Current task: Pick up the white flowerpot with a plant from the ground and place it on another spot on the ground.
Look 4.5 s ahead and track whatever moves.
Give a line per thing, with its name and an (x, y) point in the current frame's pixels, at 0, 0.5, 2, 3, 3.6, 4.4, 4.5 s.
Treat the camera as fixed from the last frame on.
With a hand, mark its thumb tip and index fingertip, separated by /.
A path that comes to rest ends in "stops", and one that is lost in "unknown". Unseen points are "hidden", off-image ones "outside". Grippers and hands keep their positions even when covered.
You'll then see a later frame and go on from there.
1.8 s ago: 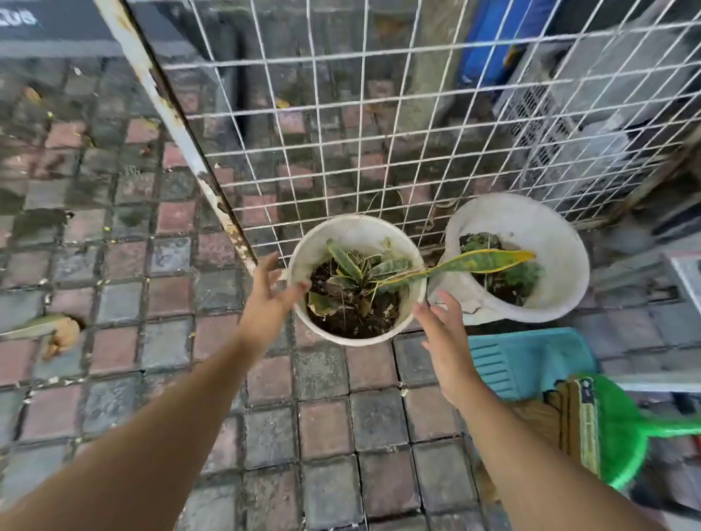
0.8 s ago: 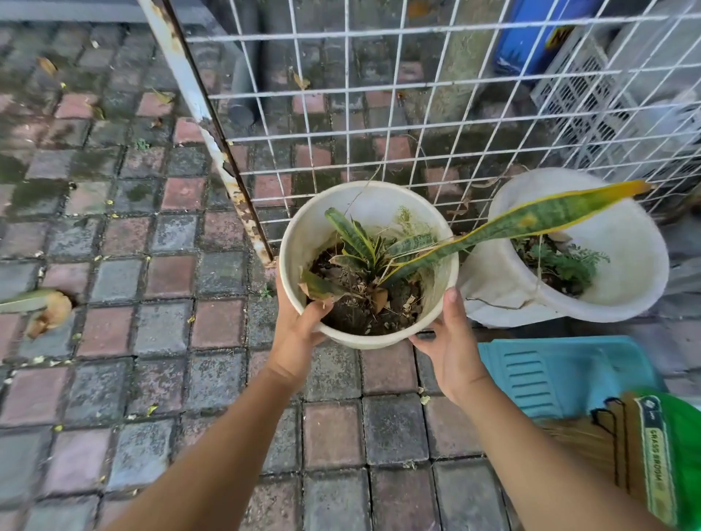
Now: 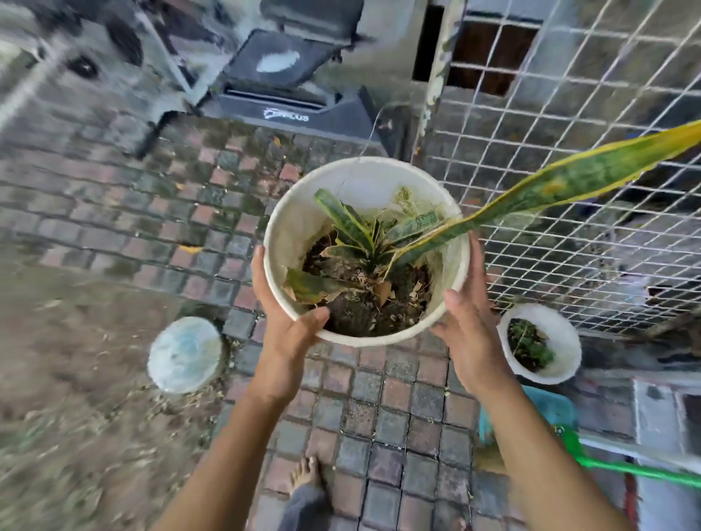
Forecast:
white flowerpot with snake plant: (367, 252) outside outside outside outside outside outside
left hand: (330, 311)/(278, 241) outside outside outside outside outside outside
right hand: (439, 293)/(468, 232) outside outside outside outside (11, 81)/(3, 63) (13, 81)/(2, 62)

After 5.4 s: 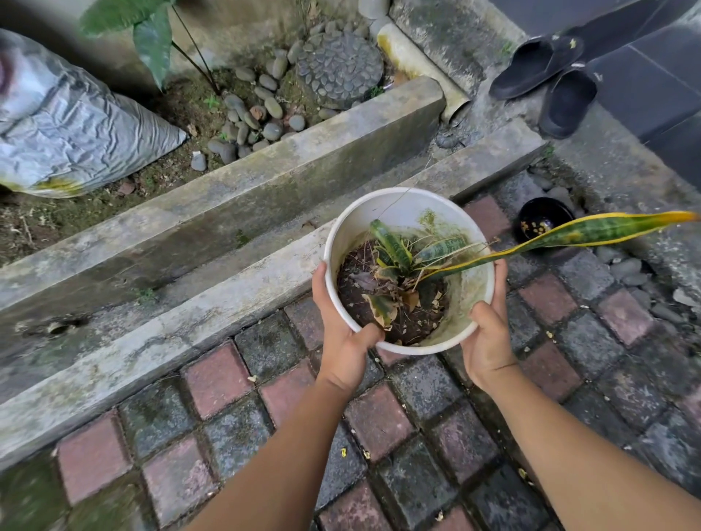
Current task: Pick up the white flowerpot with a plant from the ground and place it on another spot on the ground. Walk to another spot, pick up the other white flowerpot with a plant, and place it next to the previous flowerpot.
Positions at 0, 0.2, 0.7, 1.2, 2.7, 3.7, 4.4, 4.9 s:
left hand: (384, 331)/(339, 259) (383, 330)/(341, 257) (378, 315)/(325, 252) (400, 292)/(326, 242) unknown
right hand: (465, 311)/(492, 259) (470, 308)/(494, 254) (468, 299)/(490, 248) (473, 294)/(490, 243) unknown

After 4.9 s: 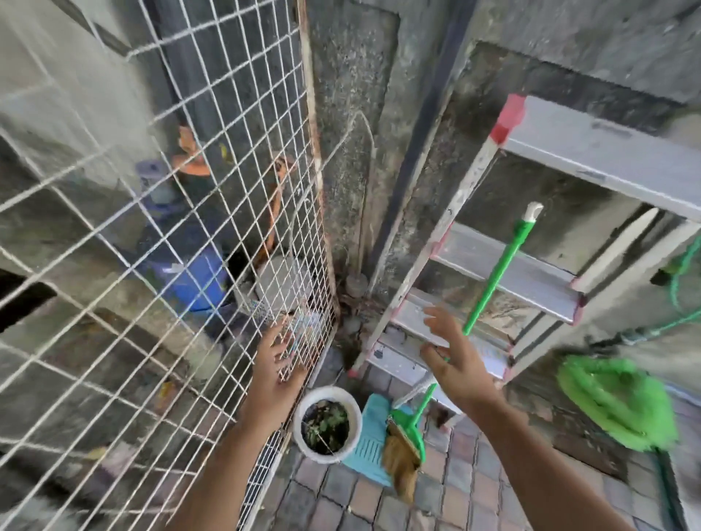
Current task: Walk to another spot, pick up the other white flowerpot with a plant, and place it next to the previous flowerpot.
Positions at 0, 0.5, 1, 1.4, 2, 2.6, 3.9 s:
ribbed white flowerpot with small leafy plant: (328, 425) (328, 425) (328, 425) (323, 423) (317, 419) (318, 420) (405, 442)
left hand: (306, 369)/(283, 327) (301, 409)/(276, 391) (295, 433)/(283, 430) unknown
right hand: (417, 341)/(422, 311) (385, 341)/(383, 332) (357, 380)/(352, 374) unknown

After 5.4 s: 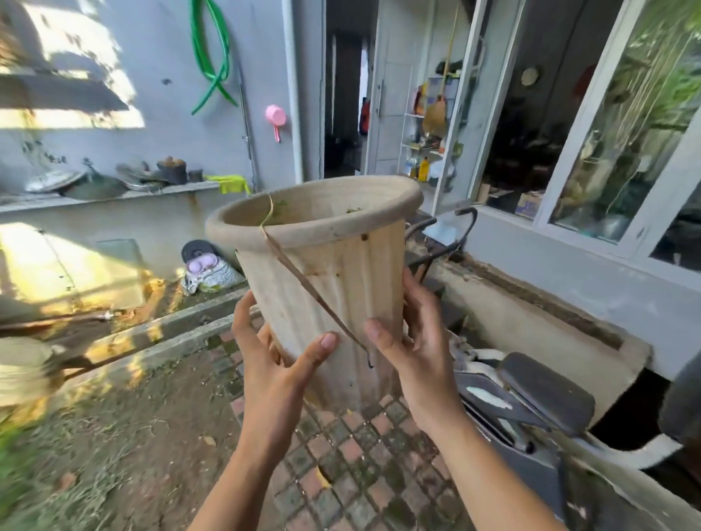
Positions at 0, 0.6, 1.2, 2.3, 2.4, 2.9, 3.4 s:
ribbed white flowerpot with small leafy plant: (325, 285) (301, 210) (277, 183) (239, 246) (241, 261) (248, 298) (251, 307)
left hand: (342, 341)/(260, 288) (315, 234)/(258, 213) (289, 201)/(251, 186) (244, 258)/(226, 252) (246, 275)/(228, 269) (251, 314)/(236, 308) (255, 326)/(242, 325)
right hand: (373, 323)/(402, 266) (326, 225)/(342, 200) (299, 189)/(306, 181) (252, 246)/(253, 242) (254, 263)/(255, 258) (260, 305)/(261, 299) (265, 318)/(264, 309)

